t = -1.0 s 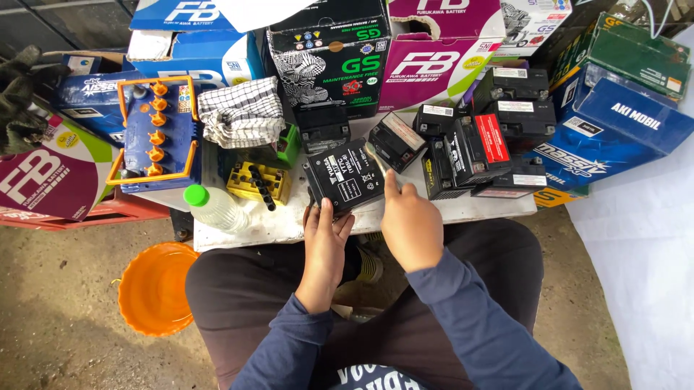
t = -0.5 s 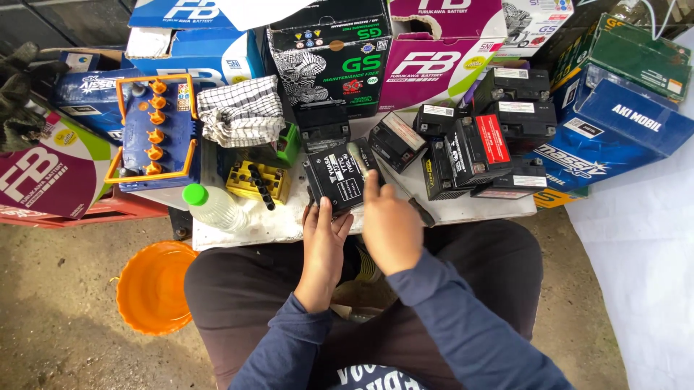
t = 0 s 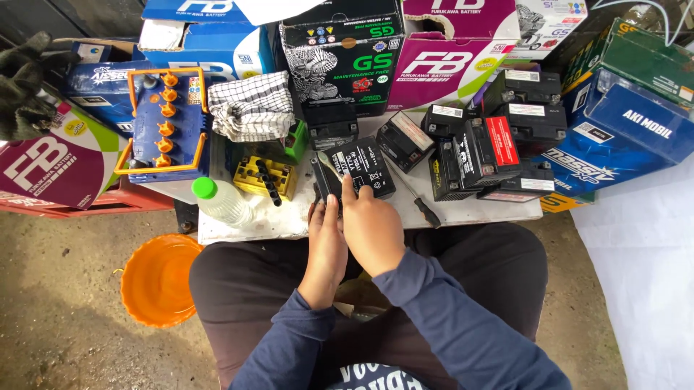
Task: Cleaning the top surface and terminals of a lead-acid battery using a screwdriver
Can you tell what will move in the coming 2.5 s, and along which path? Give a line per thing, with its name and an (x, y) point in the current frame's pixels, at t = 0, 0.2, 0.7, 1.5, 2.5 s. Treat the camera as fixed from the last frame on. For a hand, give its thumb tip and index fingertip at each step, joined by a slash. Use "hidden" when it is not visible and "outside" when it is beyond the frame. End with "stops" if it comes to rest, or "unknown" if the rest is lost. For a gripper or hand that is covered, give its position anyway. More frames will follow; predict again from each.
small cleaning brush with pale handle: (335, 172) (339, 189) (341, 182) (388, 195) (377, 182)
right hand: (348, 215)/(348, 178) (361, 233)/(352, 197) (367, 228)/(353, 188) (406, 230)/(397, 206) (397, 218)/(388, 188)

